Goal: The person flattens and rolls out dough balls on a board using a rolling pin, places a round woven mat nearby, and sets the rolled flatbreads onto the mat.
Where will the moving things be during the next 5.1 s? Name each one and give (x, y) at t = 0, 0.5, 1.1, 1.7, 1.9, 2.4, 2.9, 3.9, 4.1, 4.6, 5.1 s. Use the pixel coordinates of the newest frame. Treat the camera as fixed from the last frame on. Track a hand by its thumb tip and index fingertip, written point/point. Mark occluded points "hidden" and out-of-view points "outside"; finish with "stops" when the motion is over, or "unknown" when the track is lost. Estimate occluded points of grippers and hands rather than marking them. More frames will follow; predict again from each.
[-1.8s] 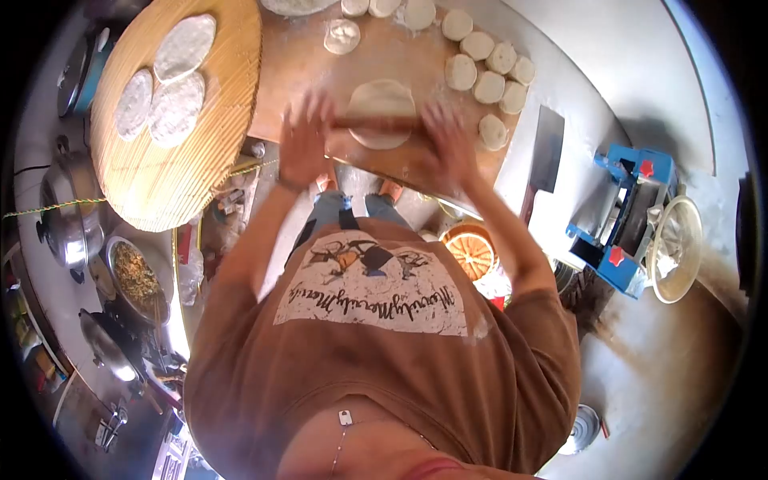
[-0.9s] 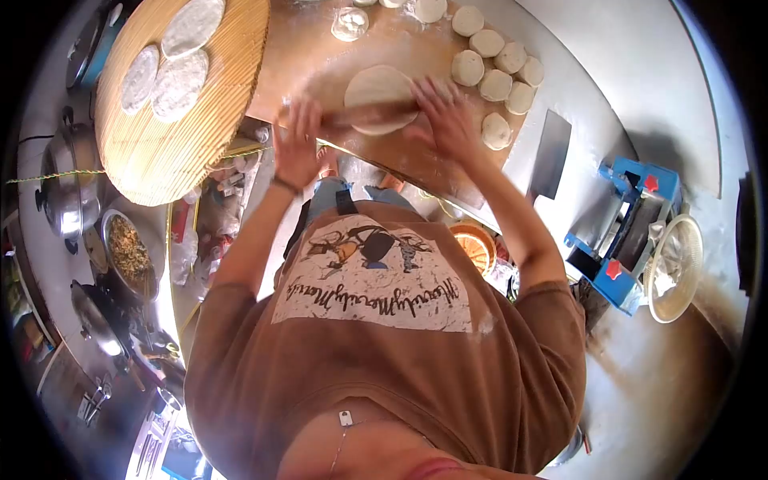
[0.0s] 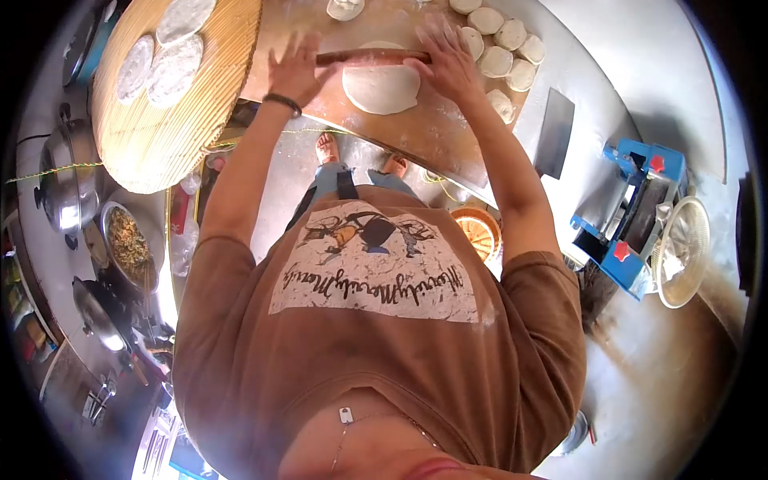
wooden rolling pin: (370, 56) (360, 73) (348, 107) (354, 131) (334, 124) (324, 124) (331, 109) (333, 120) (326, 118) (336, 127) (345, 110)
round dough flatbread: (380, 79) (380, 79) (379, 76) (375, 68) (292, 43) (142, 120) stops
left hand: (334, 71)/(315, 34) (323, 97)/(306, 57) (321, 113)/(320, 102) (311, 124)/(313, 115) (308, 116)/(309, 112) (296, 107)/(299, 104) (297, 107)/(298, 94) (304, 119)/(307, 102) (299, 117)/(305, 101) (300, 123)/(304, 106) (295, 117)/(295, 100)
right hand: (411, 63)/(420, 27) (411, 86)/(415, 50) (401, 71)/(420, 64) (382, 55)/(391, 50) (271, 32)/(278, 17) (153, 71)/(157, 63) outside outside outside (380, 104)/(379, 80) (447, 80)/(459, 67)

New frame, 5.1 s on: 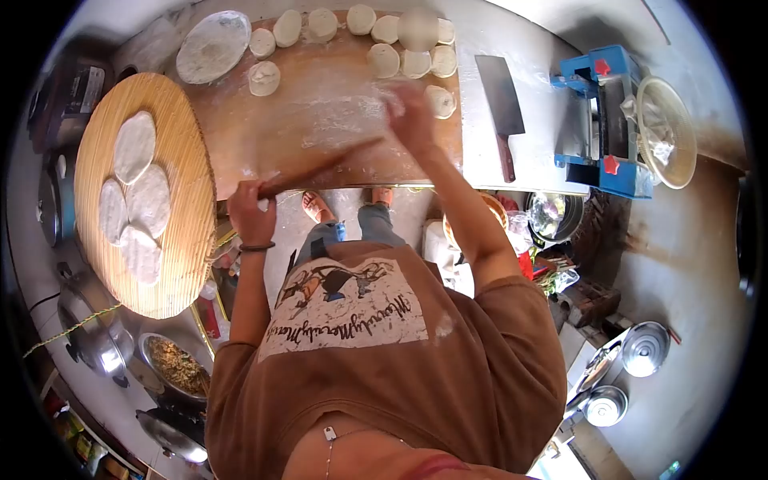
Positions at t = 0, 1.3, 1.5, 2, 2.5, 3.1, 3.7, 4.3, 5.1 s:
wooden rolling pin: (310, 172) (277, 128) (277, 128) (277, 129) (278, 128) (349, 140) (343, 100) (343, 134) (348, 144)
round dough piece: (440, 102) (347, 127) (347, 138) (344, 140) (368, 143) (352, 131) (348, 115) stops
left hand: (271, 197)/(263, 184) (257, 167)/(244, 157) (257, 166)/(243, 156) (259, 167)/(244, 158) (259, 168)/(243, 156) (321, 156)/(302, 132) (314, 91)/(296, 63) (328, 160)/(297, 130) (331, 177)/(301, 147)
right hand: (380, 103)/(384, 87) (344, 125)/(349, 94) (356, 137)/(359, 117) (328, 151)/(319, 125) (370, 140)/(376, 125) (388, 142)/(391, 110) (365, 100)/(370, 64) (397, 166)/(389, 124) (392, 154)/(388, 114)

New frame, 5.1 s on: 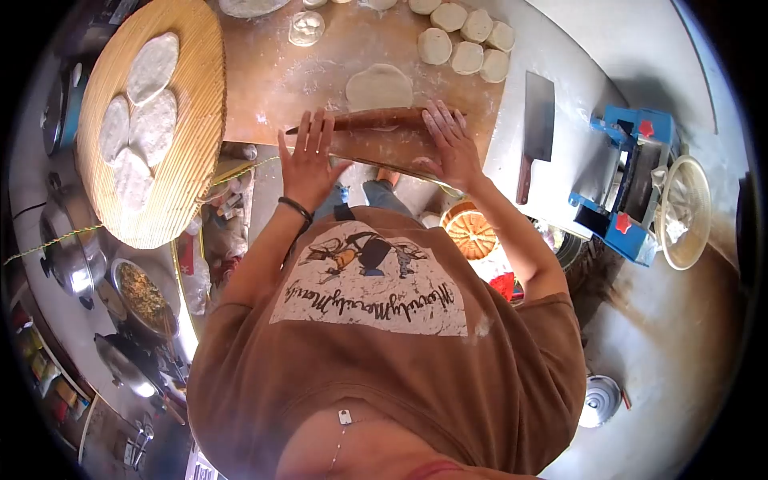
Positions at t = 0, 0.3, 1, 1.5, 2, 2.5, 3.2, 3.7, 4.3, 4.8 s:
wooden rolling pin: (374, 119) (372, 92) (368, 75) (364, 96) (368, 130) (356, 117) (378, 163) (379, 95) (383, 120) (391, 145)
round dough piece: (379, 95) (379, 96) (374, 99) (376, 98) (377, 97) (373, 100) (373, 100) (389, 104) stops
left hand: (347, 148)/(325, 108) (343, 127)/(320, 82) (333, 91)/(307, 48) (333, 130)/(312, 80) (342, 186)/(322, 133) (322, 161)/(298, 119) (345, 169)/(347, 148) (345, 94)/(319, 57) (343, 136)/(333, 97) (353, 178)/(344, 133)
right hand: (416, 142)/(424, 102) (415, 114)/(425, 75) (408, 95)/(422, 51) (413, 110)/(421, 72) (420, 152)/(431, 109) (409, 145)/(412, 103) (377, 82)/(384, 66) (415, 112)/(426, 73) (422, 160)/(433, 118) (430, 171)/(440, 132)

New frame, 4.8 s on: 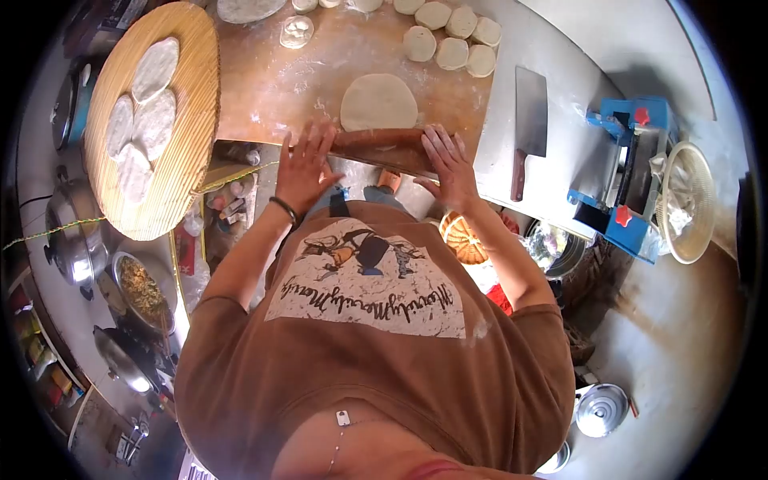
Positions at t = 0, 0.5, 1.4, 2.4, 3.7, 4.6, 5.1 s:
wooden rolling pin: (377, 139) (359, 129) (335, 162) (292, 165) (338, 156) (323, 164) (329, 154)
round dough piece: (379, 106) (377, 110) (384, 100) (121, 79) stops
round dough piece: (296, 32) (296, 32) (296, 32) (296, 32) (355, 79) (290, 82) (340, 95)
left hand: (341, 173)/(330, 128) (325, 127)/(308, 90) (304, 164)/(302, 155) (271, 165)/(269, 156) (299, 156)/(300, 143) (291, 167)/(291, 151) (289, 157)/(289, 143)
right hand: (417, 165)/(425, 125) (395, 168)/(399, 126) (392, 83)/(401, 64) (144, 48)/(143, 44) (338, 72)/(348, 46) (287, 100)/(272, 83) (338, 97)/(336, 71)

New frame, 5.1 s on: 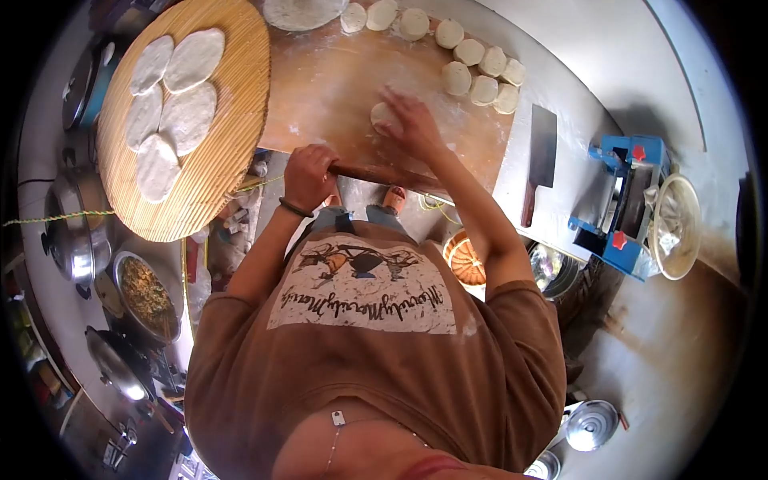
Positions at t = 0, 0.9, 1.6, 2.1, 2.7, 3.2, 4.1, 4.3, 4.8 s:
wooden rolling pin: (372, 174) (391, 129) (389, 131) (383, 132) (384, 174) (385, 187) (428, 141) (427, 130) (427, 109)
round dough piece: (386, 119) (394, 128) (393, 114) (389, 111) (457, 118) (421, 123) (428, 130) stops
left hand: (332, 173)/(334, 159) (357, 141)/(347, 101) (351, 124)/(344, 87) (349, 129)/(347, 107) (351, 170)/(357, 154) (346, 184)/(353, 167) (395, 141)/(393, 96) (389, 125)/(391, 85) (402, 101)/(396, 59)
right hand: (384, 120)/(385, 95) (415, 175)/(431, 131) (421, 154)/(434, 116) (405, 123)/(420, 106) (452, 139)/(456, 127) (411, 138)/(426, 116) (449, 176)/(471, 143) (447, 166)/(476, 131) (455, 131)/(482, 100)

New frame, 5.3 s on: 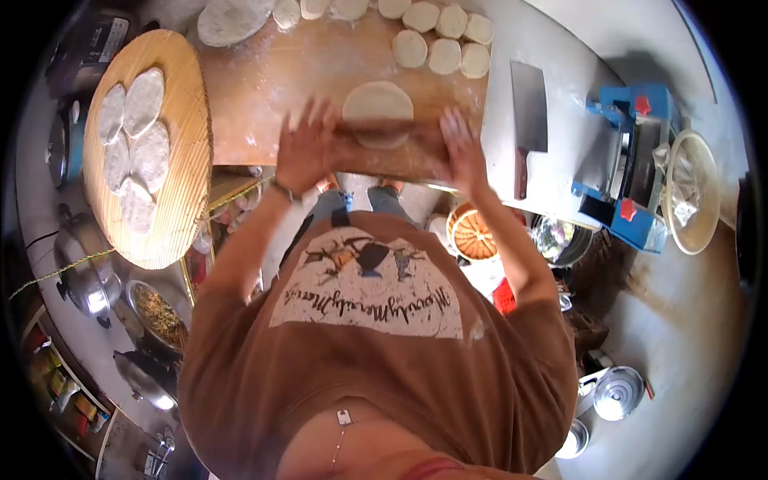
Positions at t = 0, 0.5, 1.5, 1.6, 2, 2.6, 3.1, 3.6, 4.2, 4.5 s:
wooden rolling pin: (379, 127) (370, 122) (371, 174) (364, 175) (342, 151) (329, 98) (338, 133) (327, 120) (322, 113) (322, 158)
round dough piece: (378, 115) (375, 114) (375, 118) (363, 117) (340, 97) (336, 101) (339, 102) (336, 106) stops
left hand: (345, 150)/(331, 108) (337, 140)/(318, 105) (331, 181)/(333, 165) (325, 185)/(326, 169) (302, 163)/(301, 150) (295, 100)/(281, 64) (298, 138)/(283, 104) (299, 133)/(276, 103) (290, 129)/(272, 106) (295, 172)/(290, 154)
right hand: (430, 153)/(442, 117) (414, 141)/(423, 93) (381, 104)/(385, 94) (353, 105)/(352, 85) (374, 97)/(382, 85) (368, 111)/(376, 69) (384, 157)/(382, 117) (375, 139)/(372, 96) (366, 121)/(362, 83) (344, 94)/(352, 80)

